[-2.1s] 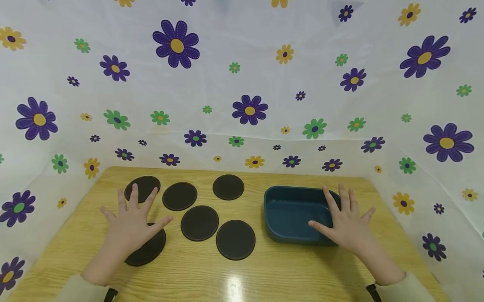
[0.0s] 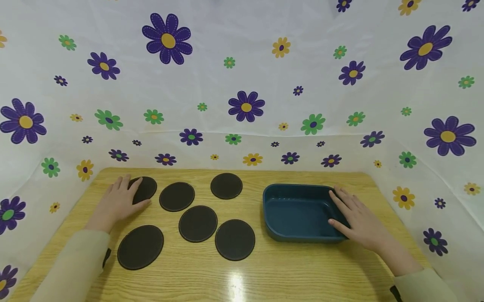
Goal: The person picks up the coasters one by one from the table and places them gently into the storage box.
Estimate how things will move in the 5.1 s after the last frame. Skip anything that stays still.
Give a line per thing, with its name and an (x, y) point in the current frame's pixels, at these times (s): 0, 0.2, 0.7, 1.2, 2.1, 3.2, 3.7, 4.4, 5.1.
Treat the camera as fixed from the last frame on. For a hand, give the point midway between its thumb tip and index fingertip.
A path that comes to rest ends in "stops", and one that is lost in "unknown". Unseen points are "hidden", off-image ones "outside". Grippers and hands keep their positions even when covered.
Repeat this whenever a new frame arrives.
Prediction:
round black coaster: (139, 190) (139, 190) (139, 190) (141, 191) (156, 190) (203, 192) (235, 197) (277, 207) (291, 210)
left hand: (151, 188) (154, 188) (156, 187) (155, 189) (170, 190) (216, 193) (246, 199) (286, 210) (300, 213)

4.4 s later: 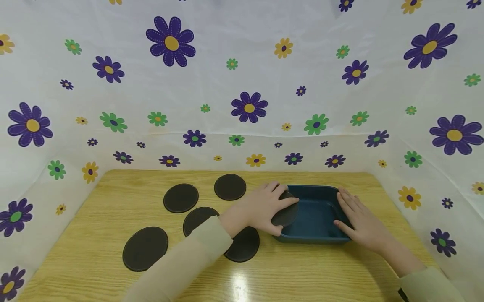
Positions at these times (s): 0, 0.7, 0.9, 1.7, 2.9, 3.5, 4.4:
round black coaster: (281, 208) (295, 210) (294, 213) (291, 217) stops
left hand: (290, 211) (304, 213) (303, 215) (296, 210) (250, 190) (244, 185) (244, 188)

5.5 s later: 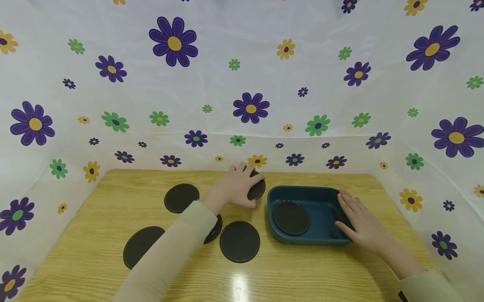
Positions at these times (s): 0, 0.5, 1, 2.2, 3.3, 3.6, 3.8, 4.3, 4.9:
round black coaster: (249, 185) (276, 192) (293, 205) (291, 219) stops
left hand: (261, 188) (287, 197) (306, 210) (300, 214) (259, 232) (257, 242) (257, 245) stops

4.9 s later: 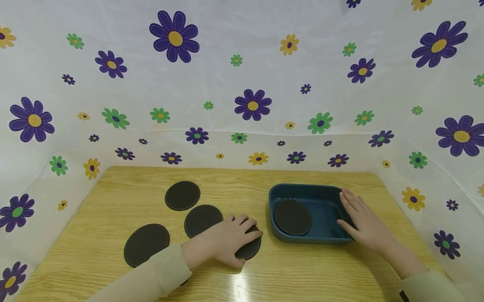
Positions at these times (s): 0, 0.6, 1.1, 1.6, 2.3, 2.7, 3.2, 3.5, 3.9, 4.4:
round black coaster: (242, 239) (241, 233) (251, 219) (276, 215) (295, 211) (295, 211) (292, 213) stops
left hand: (256, 243) (255, 237) (266, 223) (288, 219) (307, 217) (308, 214) (308, 212) (304, 212) (301, 212) (298, 216)

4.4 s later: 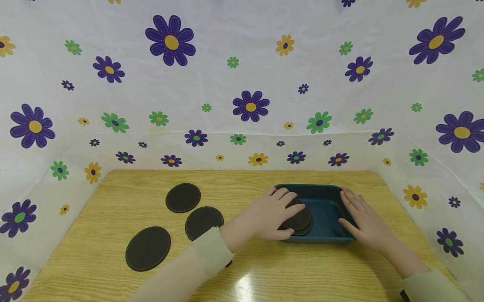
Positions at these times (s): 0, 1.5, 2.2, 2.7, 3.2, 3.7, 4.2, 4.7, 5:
round black coaster: (204, 224) (204, 224) (204, 224) (205, 224) (206, 224) (208, 223) (221, 211) (238, 201) (252, 196)
left hand: (298, 216) (234, 220) (219, 225) (218, 225) (218, 225) (222, 226) (234, 214) (250, 204) (263, 200)

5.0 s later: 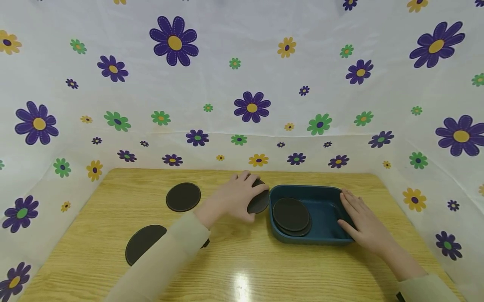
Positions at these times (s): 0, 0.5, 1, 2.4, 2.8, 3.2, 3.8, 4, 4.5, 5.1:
round black coaster: (252, 196) (275, 199) (287, 203) (294, 215) stops
left hand: (263, 200) (285, 204) (296, 207) (303, 213) (297, 208) (283, 200) (261, 195) (253, 195) (235, 197) (218, 195)

